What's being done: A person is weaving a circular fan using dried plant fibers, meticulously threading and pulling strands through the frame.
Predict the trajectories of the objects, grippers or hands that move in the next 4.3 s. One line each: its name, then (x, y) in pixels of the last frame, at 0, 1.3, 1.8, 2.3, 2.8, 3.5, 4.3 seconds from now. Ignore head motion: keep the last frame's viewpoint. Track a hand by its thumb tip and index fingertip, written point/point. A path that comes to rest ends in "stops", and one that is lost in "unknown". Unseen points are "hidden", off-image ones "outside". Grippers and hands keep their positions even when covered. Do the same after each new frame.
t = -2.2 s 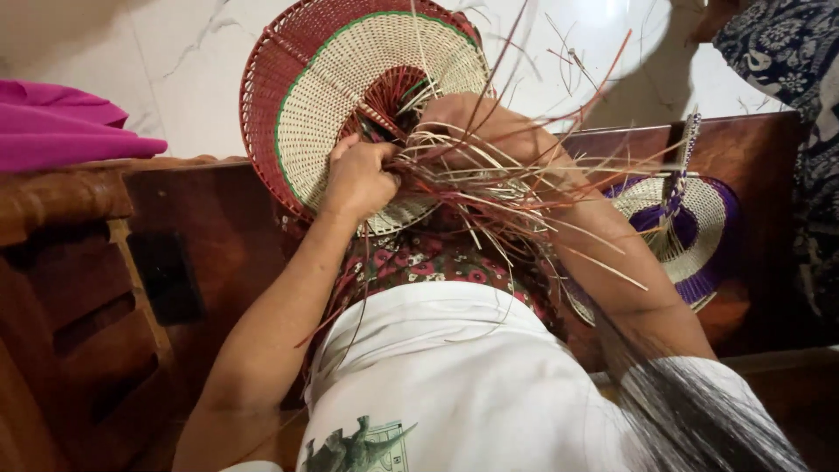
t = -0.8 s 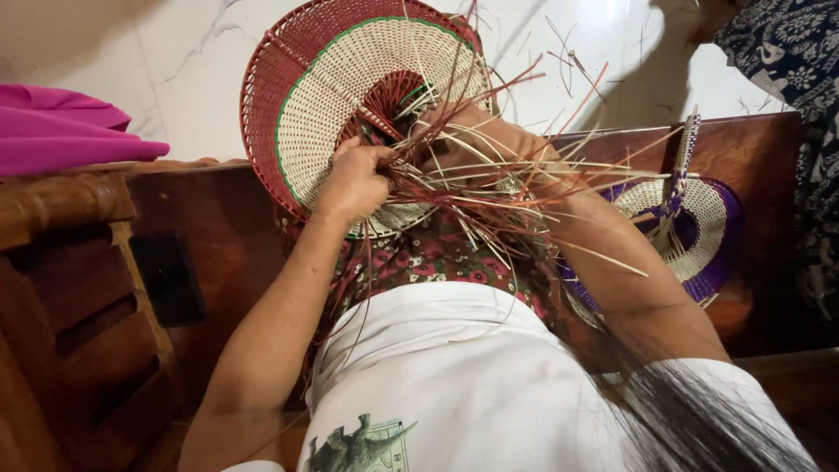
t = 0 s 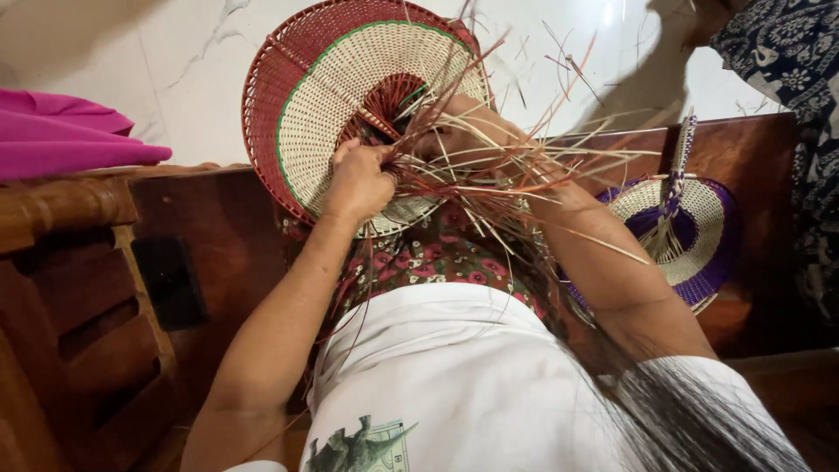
right hand: (410, 151)/(413, 147) (392, 162)/(386, 133) (418, 175)/(410, 138) (409, 167)/(418, 166) (409, 177)/(408, 161) (406, 161)/(394, 136) (406, 181)/(413, 166)

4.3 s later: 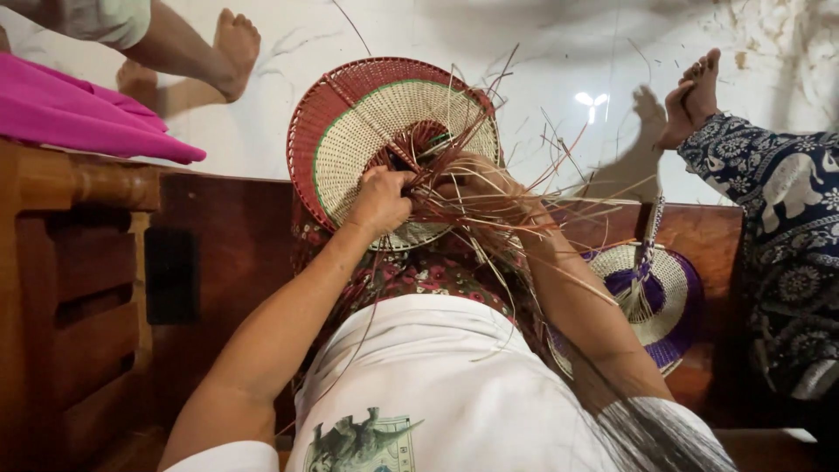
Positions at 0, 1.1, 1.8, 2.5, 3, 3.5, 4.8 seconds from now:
left hand: (403, 200)/(415, 188) (426, 200)/(419, 183) (416, 191)/(424, 173) (422, 201)/(416, 194) (408, 198)/(415, 188) (406, 195)/(408, 184) (416, 186)/(417, 177)
right hand: (430, 198)/(436, 187) (432, 196)/(431, 186) (440, 190)/(432, 181) (421, 172)/(415, 171) (445, 164)/(444, 170) (435, 196)/(431, 179) (427, 195)/(430, 184)

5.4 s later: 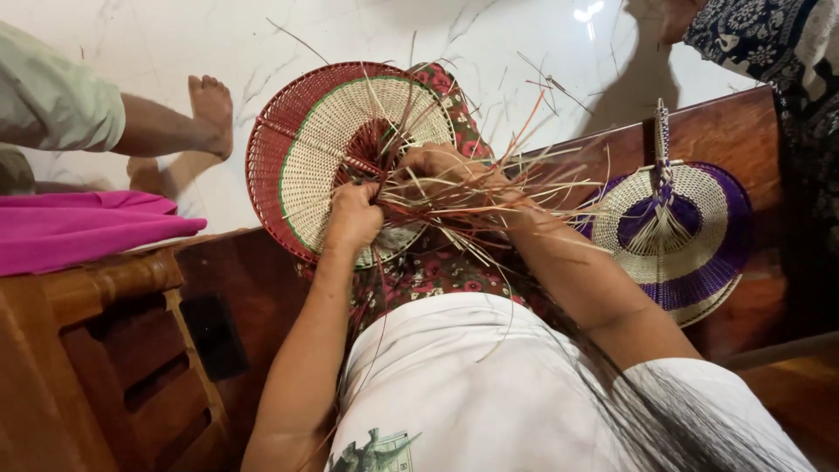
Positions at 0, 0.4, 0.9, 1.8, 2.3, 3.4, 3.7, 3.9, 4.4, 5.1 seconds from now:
left hand: (378, 208)/(388, 193) (375, 213)/(381, 201) (383, 210)/(380, 202) (383, 199)/(383, 211) (390, 191)/(394, 184) (381, 193)/(386, 191) (369, 208)/(372, 203) (375, 199)/(373, 195) (390, 199)/(382, 195) (389, 191)/(387, 182)
right hand: (398, 184)/(397, 185) (400, 197)/(400, 185) (407, 185)/(404, 184) (311, 85)/(311, 91) (431, 182)/(420, 188) (416, 169)/(418, 175) (421, 170)/(422, 176) (411, 172)/(407, 177) (415, 166)/(412, 174) (411, 176)/(404, 181)

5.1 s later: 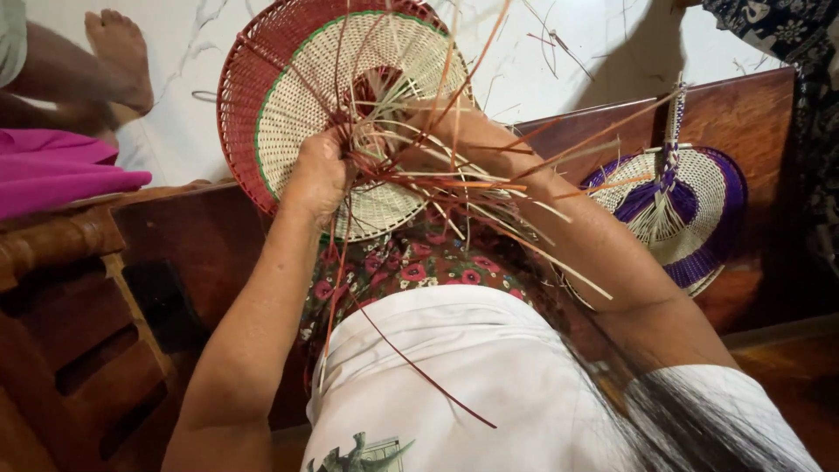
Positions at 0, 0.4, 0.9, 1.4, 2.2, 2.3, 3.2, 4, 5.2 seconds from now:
red and cream woven fan with loose strands: (345, 115) (347, 111) (348, 115) (352, 113) (350, 110) (350, 109) (356, 105) (357, 107) (362, 93)
left hand: (377, 160)/(374, 148) (374, 157)/(369, 144) (370, 168)/(368, 169) (365, 177)/(372, 170) (388, 162)/(391, 145) (386, 165)/(388, 145) (387, 164)/(389, 150) (350, 94)/(361, 91) (329, 76)/(345, 95)
right hand: (404, 146)/(396, 150) (408, 157)/(412, 145) (460, 152)/(417, 148) (406, 139)/(396, 147) (409, 152)/(408, 147) (408, 161)/(413, 147) (377, 132)/(370, 140) (357, 181)/(379, 168) (379, 222)/(343, 157)

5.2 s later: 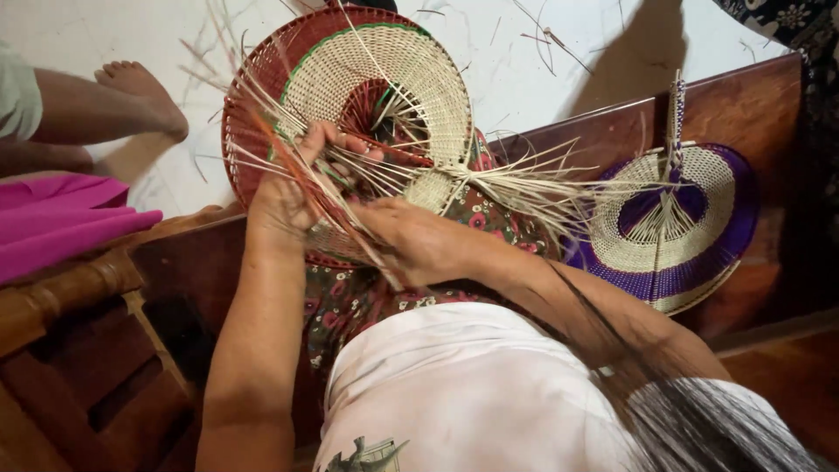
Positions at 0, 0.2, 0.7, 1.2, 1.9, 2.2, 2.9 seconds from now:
red and cream woven fan with loose strands: (349, 136) (352, 138) (332, 157) (325, 164) (318, 178) (304, 185) (292, 201)
left hand: (317, 121)/(334, 137) (322, 123)/(342, 139) (322, 140)/(339, 149) (365, 145)/(352, 165) (260, 150)/(293, 150) (270, 147)/(303, 165) (276, 127)/(290, 132)
right hand: (375, 260)/(335, 203) (388, 256)/(355, 190) (413, 247)/(401, 248) (408, 236)/(404, 240) (604, 202)/(599, 196) (752, 106)/(788, 91) (344, 226)/(352, 216)

